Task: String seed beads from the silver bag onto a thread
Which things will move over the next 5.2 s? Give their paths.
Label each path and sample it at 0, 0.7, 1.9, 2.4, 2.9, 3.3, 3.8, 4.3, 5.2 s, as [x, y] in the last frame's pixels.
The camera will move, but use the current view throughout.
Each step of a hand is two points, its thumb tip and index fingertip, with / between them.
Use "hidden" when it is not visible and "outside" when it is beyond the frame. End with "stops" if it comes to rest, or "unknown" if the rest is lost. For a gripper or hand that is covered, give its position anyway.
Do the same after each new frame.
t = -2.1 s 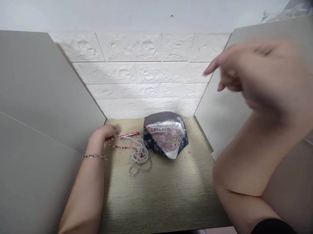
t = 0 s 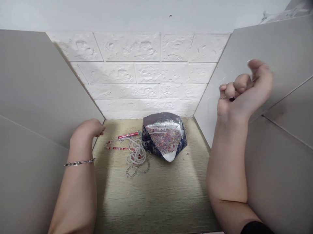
thin clear beading thread: hidden [156, 117] [164, 115] [162, 116] [158, 116] [165, 117] [159, 120] [152, 123] [154, 127]
left hand: [110, 130]/[104, 135] [158, 132]/[160, 133] [126, 133]/[123, 137] [149, 121]/[152, 115] [157, 124]/[158, 132] [155, 122]/[158, 126] [154, 120]/[156, 125] [149, 124]/[152, 129] [154, 128]/[154, 131]
right hand: [254, 71]/[248, 68] [170, 99]/[165, 104] [225, 75]/[220, 77] [173, 100]/[169, 107] [182, 85]/[176, 91] [187, 98]/[187, 101] [169, 117]/[160, 112] [155, 128]/[156, 133] [158, 130]/[156, 134]

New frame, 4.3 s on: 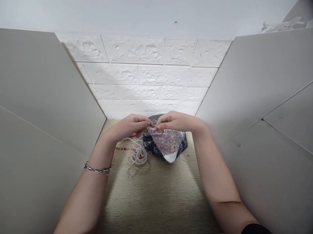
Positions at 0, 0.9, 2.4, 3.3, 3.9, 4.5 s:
thin clear beading thread: [155, 124] [157, 128] [155, 121] [158, 121] [155, 121] [171, 117]
left hand: [153, 124]/[154, 130] [157, 128]/[156, 131] [157, 122]/[155, 124] [158, 122]/[156, 125] [148, 126]/[147, 130] [147, 126]/[141, 132]
right hand: [158, 129]/[158, 133] [160, 131]/[159, 134] [157, 121]/[156, 125] [161, 122]/[161, 126] [167, 114]/[168, 115] [236, 84]/[204, 105]

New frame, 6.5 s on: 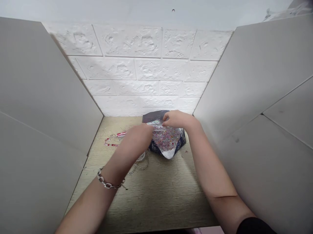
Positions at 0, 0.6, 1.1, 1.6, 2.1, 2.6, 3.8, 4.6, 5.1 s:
thin clear beading thread: [157, 126] [164, 129] [160, 115] [146, 110] [154, 113] [139, 123] [134, 112] [151, 111] [145, 120]
right hand: [165, 126]/[163, 124] [164, 124]/[164, 122] [162, 105]/[158, 114] [150, 121]/[148, 121] [163, 108]/[163, 110] [139, 136]/[150, 137] [132, 108]/[131, 121] [175, 102]/[174, 105] [151, 126]/[161, 130]

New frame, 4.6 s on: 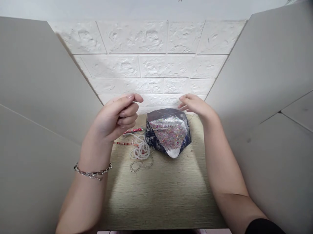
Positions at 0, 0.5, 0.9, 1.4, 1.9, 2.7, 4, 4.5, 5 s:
thin clear beading thread: [156, 109] [150, 119] [140, 122] [136, 124] [146, 131] [155, 113] [149, 111] [157, 124] [152, 127]
left hand: [136, 97]/[140, 102] [144, 99]/[147, 101] [134, 93]/[136, 96] [132, 94]/[135, 96] [108, 80]/[135, 77] [52, 77]/[70, 66] [142, 98]/[151, 100] [170, 117]/[184, 122] [159, 122]/[181, 121]
right hand: [181, 99]/[179, 103] [156, 124]/[166, 128] [141, 132]/[147, 137] [138, 138]/[146, 142] [161, 136]/[166, 140] [202, 80]/[201, 86] [151, 110]/[152, 112] [148, 109]/[136, 112] unknown

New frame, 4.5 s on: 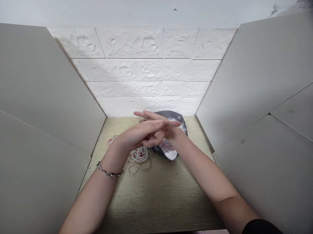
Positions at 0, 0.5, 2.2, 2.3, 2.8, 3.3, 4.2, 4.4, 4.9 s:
thin clear beading thread: [154, 126] [149, 130] [129, 119] [119, 115] [149, 118] [142, 115] [144, 116] [153, 122] [144, 118]
left hand: [167, 120]/[180, 124] [155, 125]/[178, 124] [133, 97]/[153, 87] [119, 92]/[138, 79] [147, 106]/[160, 132] [119, 88]/[154, 91] [134, 95]/[161, 106] [156, 111]/[163, 133] [138, 97]/[154, 99]

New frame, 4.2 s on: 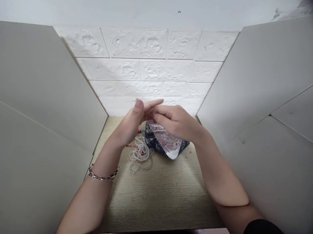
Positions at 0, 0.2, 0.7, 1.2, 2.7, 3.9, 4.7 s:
thin clear beading thread: [148, 115] [156, 121] [147, 117] [153, 119] [154, 122] [149, 115] [154, 125]
left hand: [139, 94]/[164, 105] [160, 110]/[166, 132] [143, 97]/[158, 99] [148, 101]/[165, 120] [140, 99]/[163, 129] [131, 94]/[157, 107] [146, 104]/[164, 125]
right hand: [156, 116]/[160, 127] [157, 110]/[160, 121] [153, 120]/[155, 128] [157, 111]/[158, 119] [159, 114]/[160, 123] [159, 120]/[154, 124] [158, 118]/[157, 125]

